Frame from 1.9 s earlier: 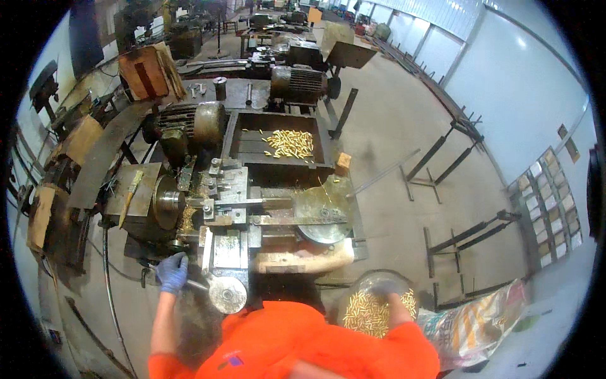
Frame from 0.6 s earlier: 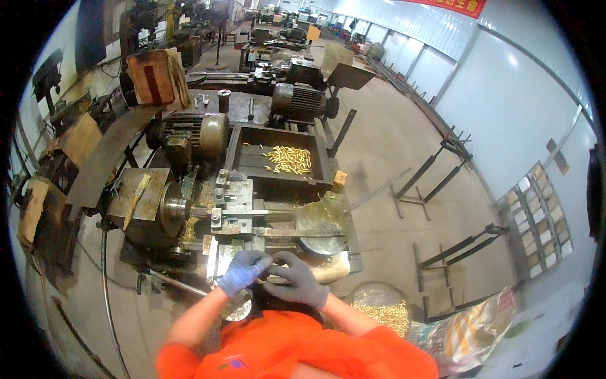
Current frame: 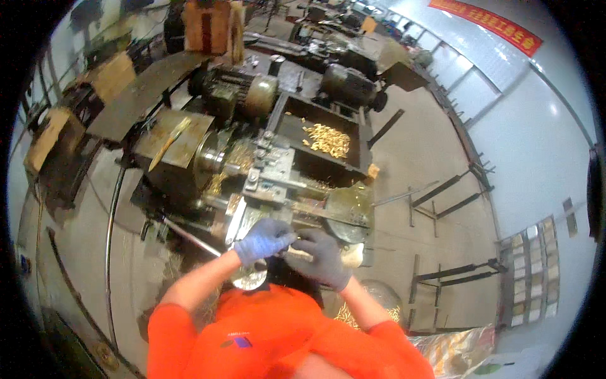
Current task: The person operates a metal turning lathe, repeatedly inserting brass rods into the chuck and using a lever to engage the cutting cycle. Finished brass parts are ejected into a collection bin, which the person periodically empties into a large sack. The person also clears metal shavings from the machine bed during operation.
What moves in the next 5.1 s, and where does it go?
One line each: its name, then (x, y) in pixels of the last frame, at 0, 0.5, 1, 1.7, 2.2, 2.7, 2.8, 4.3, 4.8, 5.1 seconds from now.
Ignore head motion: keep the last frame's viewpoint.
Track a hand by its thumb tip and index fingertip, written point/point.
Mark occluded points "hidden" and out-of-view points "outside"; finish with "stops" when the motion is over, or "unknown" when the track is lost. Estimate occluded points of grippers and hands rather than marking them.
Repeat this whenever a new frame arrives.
long steel feed lever on a disc: (402, 195) (402, 195) hidden hidden hidden hidden hidden (393, 260) (393, 277) (394, 276)
long dark chuck clamping lever: (110, 237) (110, 237) (110, 237) (111, 236) (104, 224) (92, 220) (76, 235) stops
steel lathe tool carriage: (270, 180) (270, 180) (270, 180) (270, 180) (270, 180) (270, 180) (270, 180) (259, 184) stops
small brass rod: (294, 237) (273, 221) (242, 194) (222, 172) (227, 169) (233, 167) stops
left hand: (294, 237)/(289, 240) (274, 219)/(273, 226) (152, 213)/(152, 211) (103, 259)/(108, 270) (93, 263)/(89, 258) (96, 227)/(92, 220) (123, 234)/(119, 229) (152, 200)/(151, 202) (153, 197)/(151, 197) (152, 196)/(150, 197)
right hand: (290, 257)/(298, 248) (274, 246)/(276, 235) (245, 208)/(251, 194) (224, 186)/(233, 171) (221, 184)/(239, 173) (234, 185)/(241, 174) (263, 194)/(270, 185) (397, 267)/(403, 269) (402, 300)/(411, 301) (401, 303)/(407, 303)

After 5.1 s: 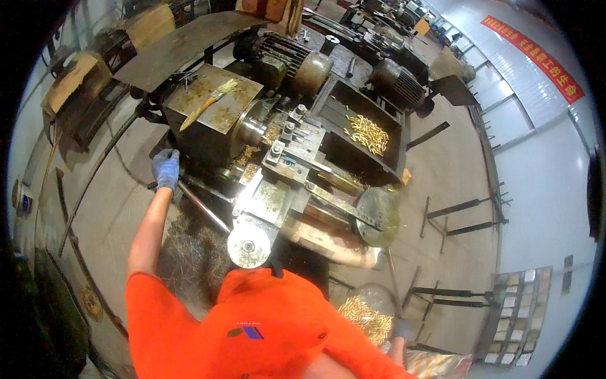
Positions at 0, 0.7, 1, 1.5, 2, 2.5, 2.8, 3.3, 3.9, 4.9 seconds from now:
chrome lever with black knob and round hub: (201, 205) (203, 205) (202, 203) (198, 214) (181, 240) (182, 240) (181, 241) (182, 240) (191, 240) (191, 239)
long steel feed lever on a disc: (395, 289) (392, 287) (390, 276) (426, 244) (416, 283) (408, 286) (406, 287) (406, 287) (404, 285) (407, 280)
steel lathe tool carriage: (287, 162) (288, 162) (284, 161) (289, 169) (276, 174) (277, 171) (277, 170) (279, 170) (278, 168) (288, 168)
left hand: (177, 149)/(174, 150) (175, 152)/(172, 151) (175, 155)/(171, 155) (160, 183)/(160, 189) (142, 222)/(143, 223) (141, 224)/(141, 224) (140, 224)/(140, 224) (141, 224)/(140, 224) (175, 212)/(173, 209) (190, 215)/(187, 214)
right hand: (393, 317)/(399, 320) (392, 314)/(399, 319) (391, 283)/(397, 286) (425, 244)/(432, 244) (427, 293)/(431, 296) (418, 302)/(423, 307) (416, 303)/(420, 309) (414, 304)/(419, 311) (414, 304)/(418, 310) (413, 308)/(419, 314)

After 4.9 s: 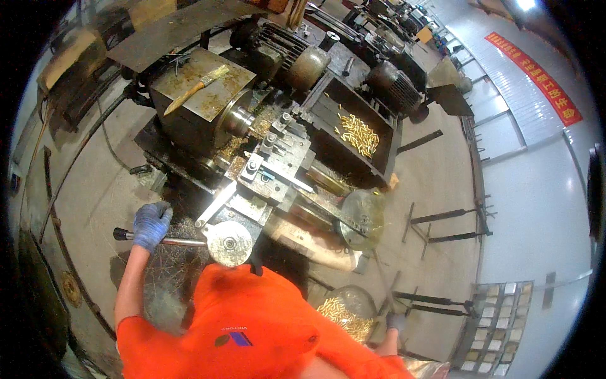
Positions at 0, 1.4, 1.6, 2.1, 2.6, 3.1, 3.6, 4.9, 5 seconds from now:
chrome lever with black knob and round hub: (170, 241) (172, 239) (171, 240) (172, 239) (171, 240) (170, 240) (170, 241) (163, 241) (158, 238)
long steel feed lever on a disc: (384, 284) (383, 287) (382, 287) (381, 288) (379, 289) (378, 293) (377, 295) (371, 287) (376, 284)
right hand: (389, 313)/(395, 318) (387, 313)/(391, 322) (385, 315)/(389, 324) (383, 319)/(387, 326) (380, 319)/(385, 327) (378, 322)/(384, 329) (374, 330)/(379, 334) (368, 299)/(376, 302) (375, 288)/(382, 289)

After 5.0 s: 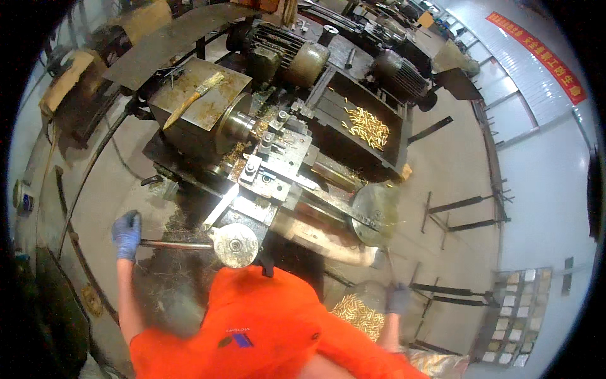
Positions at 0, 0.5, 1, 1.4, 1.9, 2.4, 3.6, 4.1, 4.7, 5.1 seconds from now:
chrome lever with black knob and round hub: (172, 244) (177, 262) (178, 300) (180, 292) (199, 277) (205, 275) (206, 275) (206, 275) (194, 281) (197, 290)
long steel feed lever on a disc: (393, 279) (423, 217) (422, 253) (420, 269) (400, 280) (403, 283) (396, 289) (393, 291) (394, 273) (427, 210)
steel lathe tool carriage: (276, 167) (276, 177) (261, 191) (261, 185) (266, 179) (273, 177) (272, 178) (273, 178) (267, 179) (281, 185)
left hand: (139, 217)/(138, 216) (148, 248)/(148, 255) (157, 299)/(155, 302) (157, 295)/(157, 299) (216, 277)/(208, 274) (220, 277)/(217, 268) (223, 278)/(216, 273) (221, 279)/(214, 275) (205, 284)/(199, 284) (159, 283)/(164, 289)
right hand: (392, 283)/(400, 284) (420, 215)/(429, 215) (420, 244)/(422, 252) (415, 256)/(417, 265) (402, 287)/(408, 288) (410, 309)/(411, 314) (400, 316)/(404, 323) (395, 320)/(399, 327) (390, 267)/(397, 269) (414, 208)/(422, 208)

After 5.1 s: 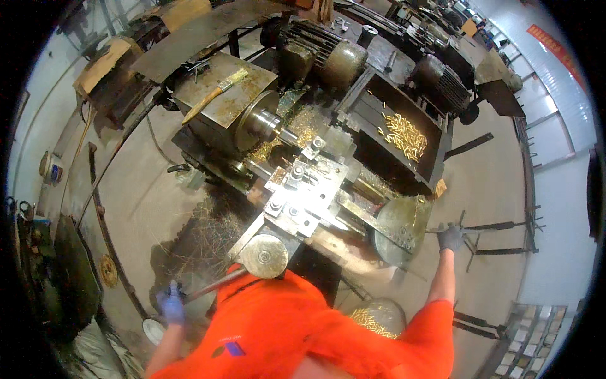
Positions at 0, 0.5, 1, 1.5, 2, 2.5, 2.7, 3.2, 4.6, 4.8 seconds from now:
chrome lever with black knob and round hub: (210, 287) (205, 220) (206, 202) (214, 205) (220, 211) stops
long steel feed lever on a disc: (454, 229) (442, 256) (400, 296) (436, 262) (460, 221) stops
steel lathe tool carriage: (309, 191) (313, 177) (304, 162) (314, 169) (322, 177) stops
left hand: (171, 280)/(176, 285) (176, 169)/(176, 176) (191, 141)/(187, 141) (199, 144)/(196, 148) (207, 152)/(205, 154) (175, 173)/(171, 164) (175, 177)/(169, 174) (175, 182)/(171, 181) (93, 180)/(93, 185) (93, 177)/(92, 184)
right hand: (442, 226)/(449, 226) (435, 252)/(439, 252) (394, 290)/(400, 297) (429, 258)/(439, 256) (338, 164)/(345, 161) (422, 281)/(427, 284) (415, 279)/(417, 286) (408, 200)/(415, 210) (338, 156)/(349, 151) (295, 157)/(308, 143)

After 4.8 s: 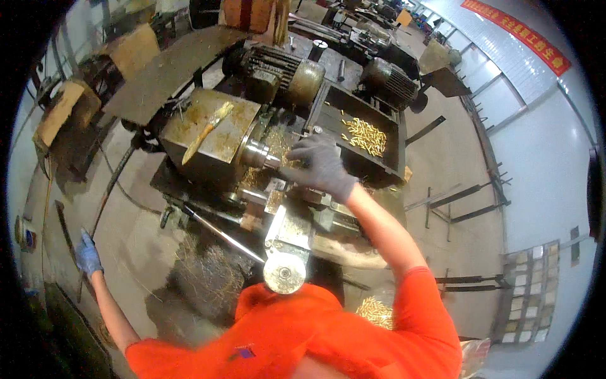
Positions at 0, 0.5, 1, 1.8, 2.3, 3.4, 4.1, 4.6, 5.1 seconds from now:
wooden-handled paintbrush: (207, 131) (207, 131) (207, 131) (268, 150) (279, 147) (223, 116) hidden hidden hidden
long dark chuck clamping lever: (99, 210) (103, 219) (126, 236) (133, 232) stops
small brass rod: (283, 166) (315, 156) (344, 148) hidden hidden hidden hidden hidden hidden
left hand: (83, 230)/(83, 239) (91, 238)/(90, 246) (125, 241)/(118, 236) (264, 156)/(265, 147) (280, 147)/(284, 145) (213, 134)/(217, 119) (235, 208)/(227, 201) stops
right hand: (286, 173)/(293, 159) (253, 176)/(268, 162) (344, 156)/(354, 151) (363, 245)/(367, 241) (366, 253)/(369, 249) (370, 267)/(373, 266) (407, 306)/(406, 313) (381, 311)/(387, 308) (386, 302)/(390, 302)

